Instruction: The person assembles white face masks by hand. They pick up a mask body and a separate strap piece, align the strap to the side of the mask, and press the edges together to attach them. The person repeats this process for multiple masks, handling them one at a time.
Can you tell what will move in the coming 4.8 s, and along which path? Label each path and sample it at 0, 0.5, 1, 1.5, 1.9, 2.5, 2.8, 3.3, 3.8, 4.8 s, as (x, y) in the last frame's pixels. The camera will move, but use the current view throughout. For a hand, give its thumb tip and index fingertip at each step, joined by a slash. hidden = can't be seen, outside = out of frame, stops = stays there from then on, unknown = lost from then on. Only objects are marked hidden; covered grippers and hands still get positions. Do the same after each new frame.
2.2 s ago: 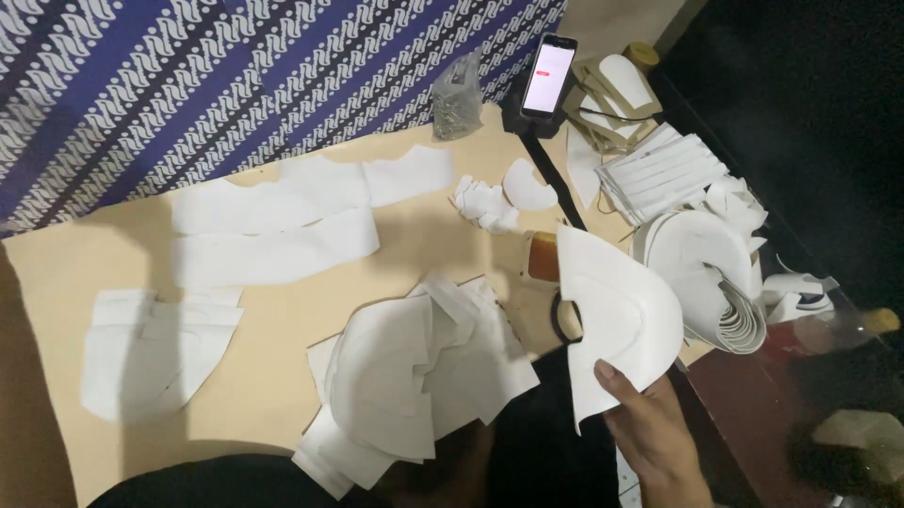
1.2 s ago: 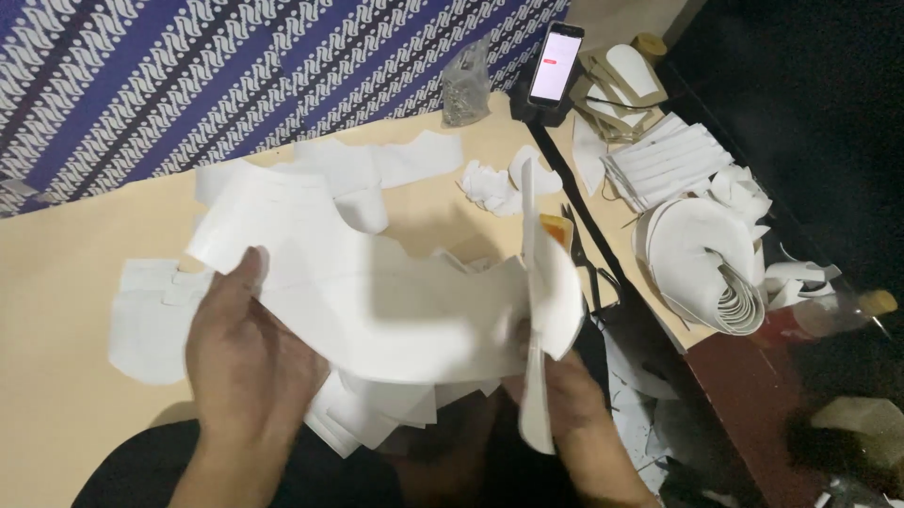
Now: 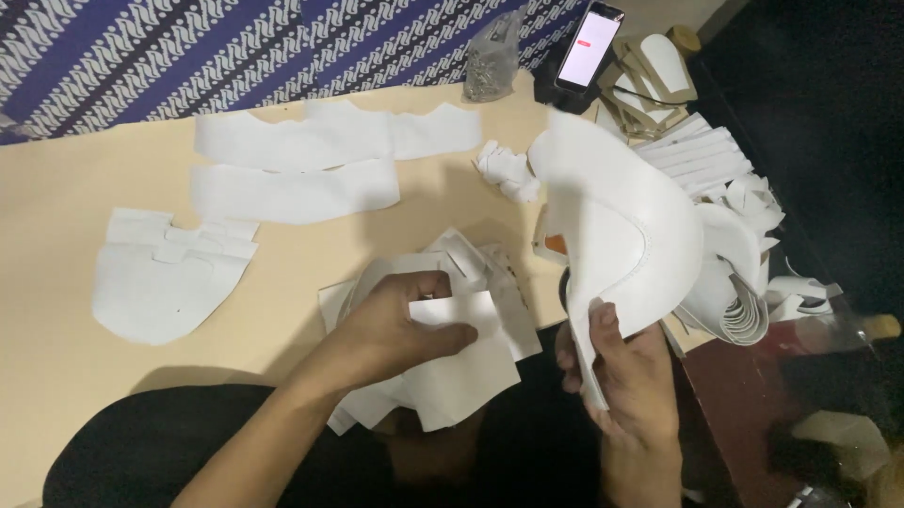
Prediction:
white rounded mask body: (621, 247) (585, 256) (596, 263) (595, 273) (595, 275) (595, 283) (593, 286) (518, 282) (509, 278) (490, 222)
white scalloped strap piece: (459, 360) (455, 359) (457, 391) (456, 395) (454, 404) (453, 416) (451, 420) (449, 400) (448, 412) (451, 383)
left hand: (472, 329)/(447, 321) (479, 319)/(475, 330) (475, 326)/(486, 324) (476, 339)/(479, 333) (468, 343)/(482, 350) (474, 354)/(491, 350) (494, 355)/(497, 354) (473, 321)/(452, 336) (488, 340)/(472, 372) (491, 340)/(481, 345)
right hand: (599, 302)/(581, 295) (559, 335)/(548, 300) (526, 335)/(567, 292) (525, 338)/(573, 297) (526, 345)/(566, 312) (518, 352)/(560, 322) (514, 354)/(554, 333) (505, 350)/(507, 288) (499, 362)/(495, 304) (498, 351)/(497, 310)

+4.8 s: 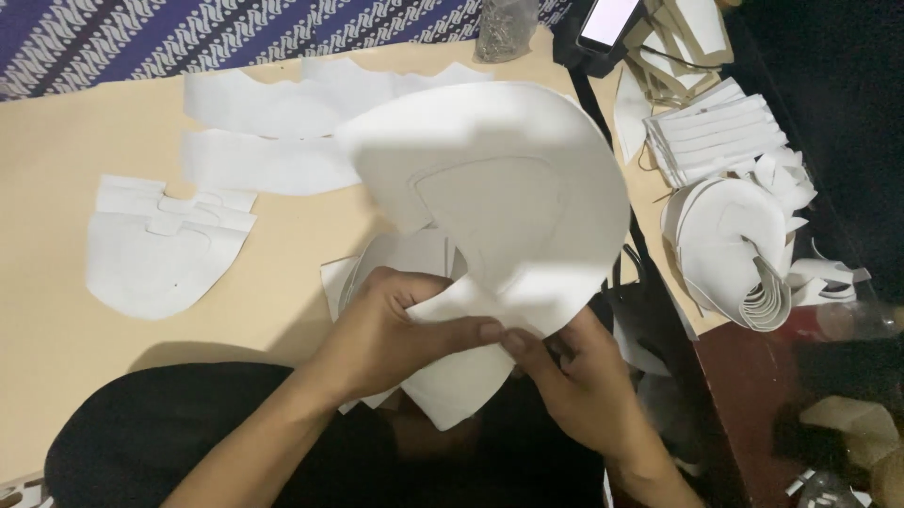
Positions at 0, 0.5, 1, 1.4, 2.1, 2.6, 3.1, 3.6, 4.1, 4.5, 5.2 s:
white rounded mask body: (501, 198) (503, 214) (608, 399) (576, 423) (516, 464) (504, 379) (501, 384) (498, 374) (490, 389) stops
white scalloped strap piece: (455, 370) (459, 353) (460, 450) (456, 402) (395, 432) (399, 281) (466, 267) (473, 222) (484, 227) (488, 226) (493, 228)
left hand: (499, 327)/(488, 332) (480, 292)/(475, 290) (496, 403)/(487, 400) (482, 357)/(469, 366) (452, 363)/(406, 361) (376, 248)/(397, 270) (401, 246)/(407, 159) (452, 276)/(478, 228) (458, 308)/(495, 256) (456, 316)/(497, 261) (456, 316)/(498, 256)
right hand: (506, 337)/(506, 292) (497, 347)/(506, 294) (729, 301)/(565, 249) (678, 435)/(544, 289) (513, 434)/(494, 417) (527, 348)/(515, 339) (540, 323)/(516, 318) (520, 322)/(531, 307) (534, 329)/(535, 308) (537, 331)/(539, 309) (540, 336)/(540, 317)

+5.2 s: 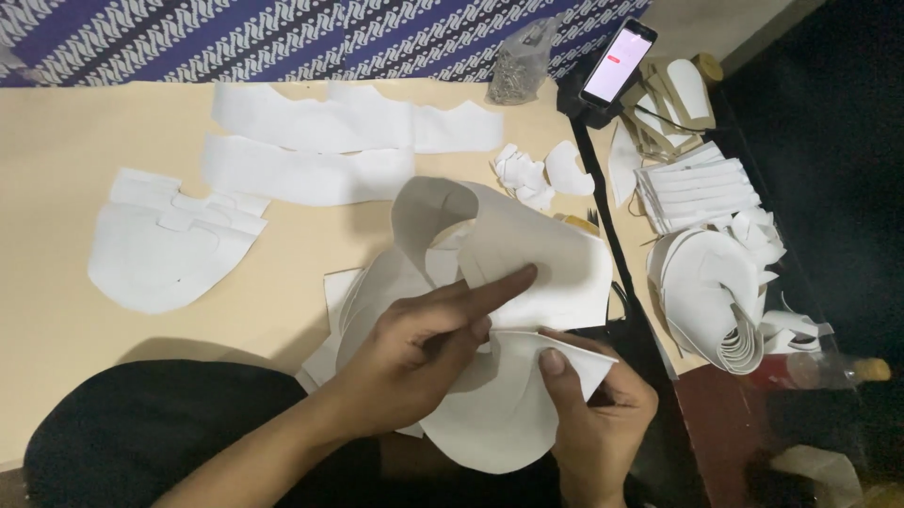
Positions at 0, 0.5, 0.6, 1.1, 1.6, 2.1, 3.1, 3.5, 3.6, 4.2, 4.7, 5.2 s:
white rounded mask body: (501, 402) (494, 412) (495, 416) (494, 408) (494, 409) (494, 408) (458, 404) (467, 395) (464, 396) (456, 390) (461, 431) (537, 254)
white scalloped strap piece: (516, 247) (514, 250) (515, 253) (514, 250) (514, 254) (516, 259) (521, 299) (528, 295) (524, 292) (517, 287) (518, 306) (558, 399)
left hand: (481, 322)/(525, 270) (478, 320)/(523, 266) (480, 325)/(527, 271) (491, 332)/(529, 274) (495, 344)/(532, 275) (503, 354)/(530, 276) (493, 348)/(503, 257) (498, 339)/(481, 273) (499, 347)/(481, 306) (490, 335)/(486, 333) (475, 423)/(457, 413) (454, 246)/(499, 275)
right hand: (549, 352)/(548, 335) (549, 358)/(546, 344) (550, 360)/(548, 343) (549, 352)/(550, 334) (559, 354)/(545, 346) (551, 357)/(574, 394) (495, 368)/(508, 333) (496, 360)/(510, 344) (492, 371)/(508, 350) (525, 362)/(543, 366) (584, 301)/(504, 299) (593, 372)/(577, 344)

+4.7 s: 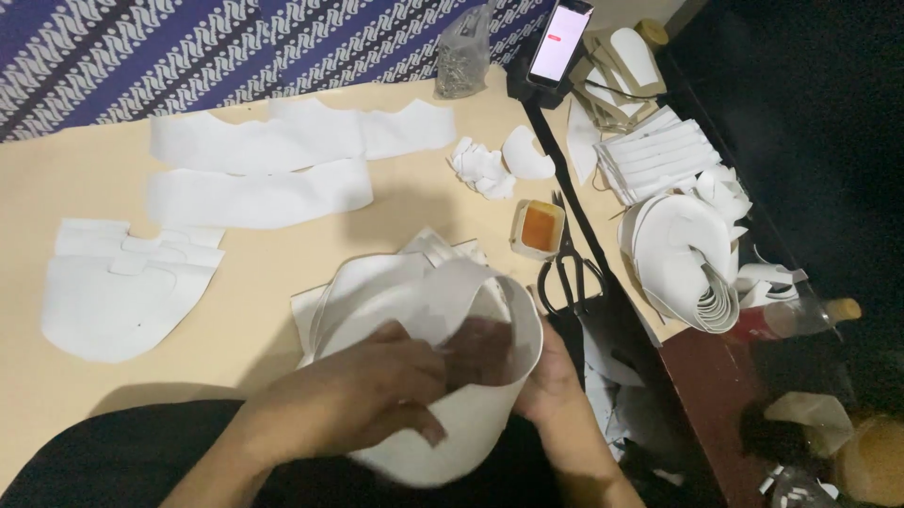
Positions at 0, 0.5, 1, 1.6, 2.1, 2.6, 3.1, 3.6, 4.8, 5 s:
white rounded mask body: (431, 437) (486, 248) (470, 272) (406, 224) (745, 208) (681, 254) (663, 253) (670, 251) stops
white scalloped strap piece: (473, 303) (524, 391) (452, 405) (441, 322) (737, 312) (690, 304) hidden hidden hidden hidden
white scalloped strap piece: (258, 196) (258, 196) (258, 196) (258, 196) (258, 196) (258, 196) (258, 196) (273, 197) (294, 278) (335, 319)
left hand: (437, 429)/(420, 421) (399, 253)/(456, 274) (431, 360)/(441, 301) (405, 266)/(425, 252) (400, 269)/(442, 270) (382, 265)/(405, 262) (192, 197)/(199, 191) (158, 141)/(160, 140) (120, 155)/(153, 168) (179, 275)/(162, 255)
right hand: (543, 288)/(465, 297) (554, 358)/(533, 333) (513, 341)/(505, 306) (485, 377)/(509, 310) (778, 314)/(773, 301) (699, 298)/(705, 269) (685, 271)/(717, 259) (656, 293)/(686, 267) (388, 335)/(389, 308) (368, 339)/(380, 302)

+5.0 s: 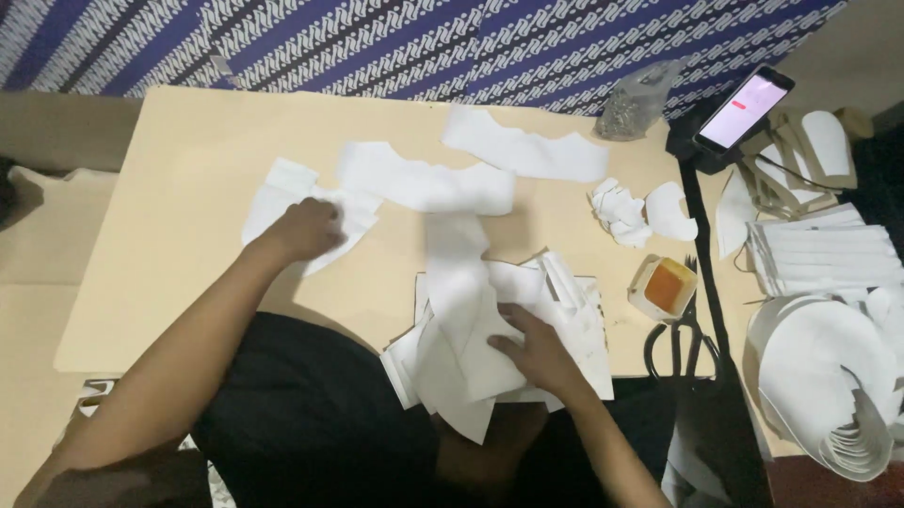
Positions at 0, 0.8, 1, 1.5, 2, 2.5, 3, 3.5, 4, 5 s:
white scalloped strap piece: (463, 303) (469, 295) (469, 295) (457, 279) (512, 245) (563, 347) (542, 361) (539, 378) stops
white rounded mask body: (290, 226) (285, 222) (442, 255) (816, 366) (822, 355) (726, 274) (693, 285) (677, 295) (679, 300) (636, 294)
left hand: (344, 224)/(335, 204) (312, 235)/(312, 199) (433, 289)/(449, 274) (471, 364)/(510, 328) (531, 251)/(523, 216) (585, 312)/(580, 314) (570, 343)/(578, 331) (569, 319)/(527, 348) (572, 329)/(583, 363) (580, 333)/(555, 359)
right hand: (484, 331)/(498, 303) (527, 375)/(528, 350) (629, 376)/(515, 378) (758, 411)/(801, 359) (777, 417)/(776, 377) (705, 341)/(712, 315) (623, 336)/(656, 321) (609, 348)/(655, 327) (609, 354)/(646, 340) (603, 351)/(633, 328)

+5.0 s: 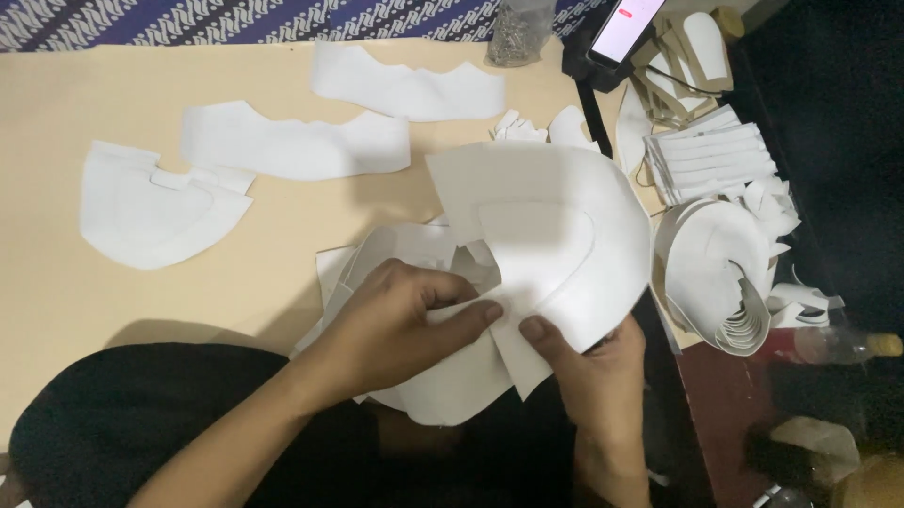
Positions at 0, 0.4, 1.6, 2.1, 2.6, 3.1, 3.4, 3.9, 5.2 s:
white scalloped strap piece: (455, 374) (459, 359) (446, 328) (458, 346) (423, 403) (375, 381) (381, 277) (432, 326) (508, 218)
white rounded mask body: (548, 247) (533, 244) (481, 208) (517, 228) (558, 341) (465, 425) (519, 430) (511, 382) (496, 366)
left hand: (494, 308)/(472, 340) (477, 294)/(471, 315) (495, 307)/(480, 299) (495, 300)/(481, 303) (470, 359)/(456, 361) (436, 305)/(382, 302) (366, 258)/(402, 240) (414, 281)/(477, 286) (476, 294)/(511, 243)
right hand: (521, 319)/(549, 284) (518, 337)/(532, 278) (484, 327)/(491, 288) (486, 322)/(499, 279) (701, 330)/(604, 277) (501, 385)/(476, 366) (544, 414)/(534, 368) (517, 336)/(487, 322) (529, 318)/(527, 300)

